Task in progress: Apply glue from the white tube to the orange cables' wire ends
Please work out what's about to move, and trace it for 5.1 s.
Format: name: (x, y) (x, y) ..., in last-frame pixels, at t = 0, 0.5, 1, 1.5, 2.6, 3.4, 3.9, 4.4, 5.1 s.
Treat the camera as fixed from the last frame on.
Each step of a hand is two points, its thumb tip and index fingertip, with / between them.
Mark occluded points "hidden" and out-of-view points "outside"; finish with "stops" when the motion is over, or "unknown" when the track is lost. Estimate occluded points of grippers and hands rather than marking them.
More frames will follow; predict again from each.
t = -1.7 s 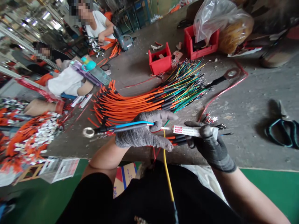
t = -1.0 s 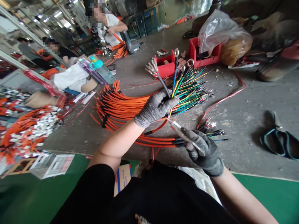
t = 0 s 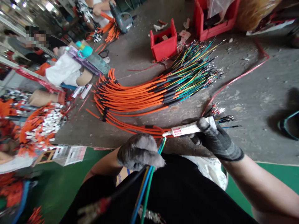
white glue tube: (191, 129) (189, 132) (191, 134) (200, 114) (223, 130) (216, 140) (218, 135) (201, 114) hidden
orange cable with colored wire ends: (152, 129) (152, 131) (146, 126) (158, 122) (167, 117) (171, 121) (166, 123) (165, 131) hidden
orange cable with colored wire ends: hidden hidden hidden hidden hidden (158, 109) (158, 109) (159, 110) (163, 117)
left hand: (158, 167)/(162, 164) (164, 174)/(161, 177) (163, 137)/(165, 134) (160, 114)/(162, 110) (183, 121)/(183, 116) (192, 124)/(191, 118) (165, 124)/(171, 123) (172, 117)/(176, 112) (172, 119)/(174, 115)
right hand: (199, 119)/(188, 134) (194, 122)/(197, 141) (202, 139)/(181, 128) (218, 97)/(197, 101) (244, 105)/(224, 112) (251, 112)/(220, 113) (237, 117)/(216, 117) (213, 103)/(195, 104) unknown

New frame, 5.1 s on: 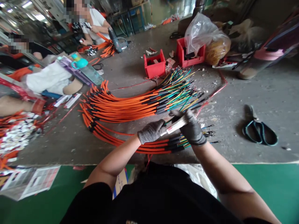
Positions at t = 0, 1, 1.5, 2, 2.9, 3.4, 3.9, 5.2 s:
white glue tube: hidden (177, 134) (183, 123) (175, 133) (170, 141) (167, 137) (172, 136) hidden
orange cable with colored wire ends: (158, 127) (154, 123) (143, 125) (136, 127) (139, 130) (138, 130) (139, 136) (148, 130)
left hand: (164, 129)/(166, 125) (167, 109)/(165, 118) (163, 130)/(162, 123) (162, 147)/(163, 114) (155, 106)/(153, 111) (156, 103)/(154, 108) (150, 166)/(152, 161) (144, 134)/(143, 123)

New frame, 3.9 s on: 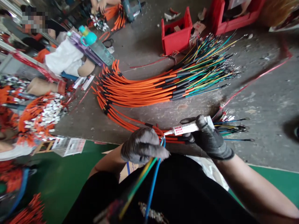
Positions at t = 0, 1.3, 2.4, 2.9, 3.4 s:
white glue tube: (191, 128) hidden (217, 137) (220, 140) (220, 143)
orange cable with colored wire ends: (153, 128) (162, 118) (169, 119) (174, 121) (174, 122)
left hand: (164, 160)/(165, 153) (156, 121)/(156, 109) (176, 120)/(179, 117) (180, 122)/(187, 116) (186, 123)/(191, 115)

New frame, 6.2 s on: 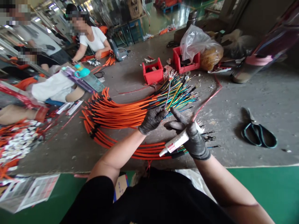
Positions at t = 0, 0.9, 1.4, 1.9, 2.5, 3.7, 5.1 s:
white glue tube: (178, 141) (178, 128) (170, 133) (168, 135) (165, 135) hidden (186, 138)
orange cable with colored wire ends: (150, 126) (136, 127) (132, 130) (135, 125) (136, 127) (134, 137) (155, 127)
right hand: (192, 123)/(170, 120) (191, 119)/(173, 123) (175, 133)/(163, 127) (168, 140)/(162, 125) (166, 141)/(159, 126) unknown

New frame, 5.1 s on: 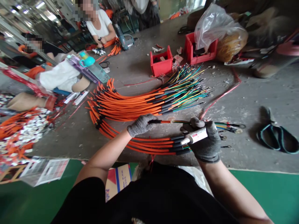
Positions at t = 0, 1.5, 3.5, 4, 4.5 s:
white glue tube: (196, 136) (198, 135) (182, 131) (204, 120) (201, 130)
orange cable with colored wire ends: hidden hidden (150, 115) (157, 122) (160, 115)
left hand: (157, 124)/(159, 120) (155, 126)/(154, 126) (159, 107)/(159, 108) (160, 123)/(158, 121) unknown
right hand: (211, 120)/(199, 129) (209, 120)/(194, 119) (193, 115)/(177, 117) (226, 98)/(201, 102) (217, 109)/(193, 110)

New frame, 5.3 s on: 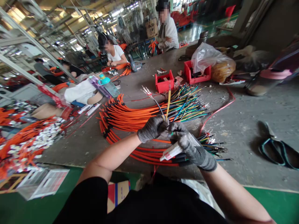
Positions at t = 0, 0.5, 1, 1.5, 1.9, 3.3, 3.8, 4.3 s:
white glue tube: (177, 149) (173, 141) (171, 136) (173, 137) (176, 134) hidden (171, 144) (194, 134)
orange cable with colored wire ends: (155, 129) (147, 130) (140, 134) (140, 133) (146, 128) (143, 139) (143, 135) (158, 128)
left hand: (170, 122)/(168, 127) (167, 133)/(165, 131) (159, 157)/(161, 126) (154, 149)/(154, 125) (159, 115)/(154, 116) (151, 170)/(154, 173) (147, 158)/(151, 156) (155, 132)/(155, 123)

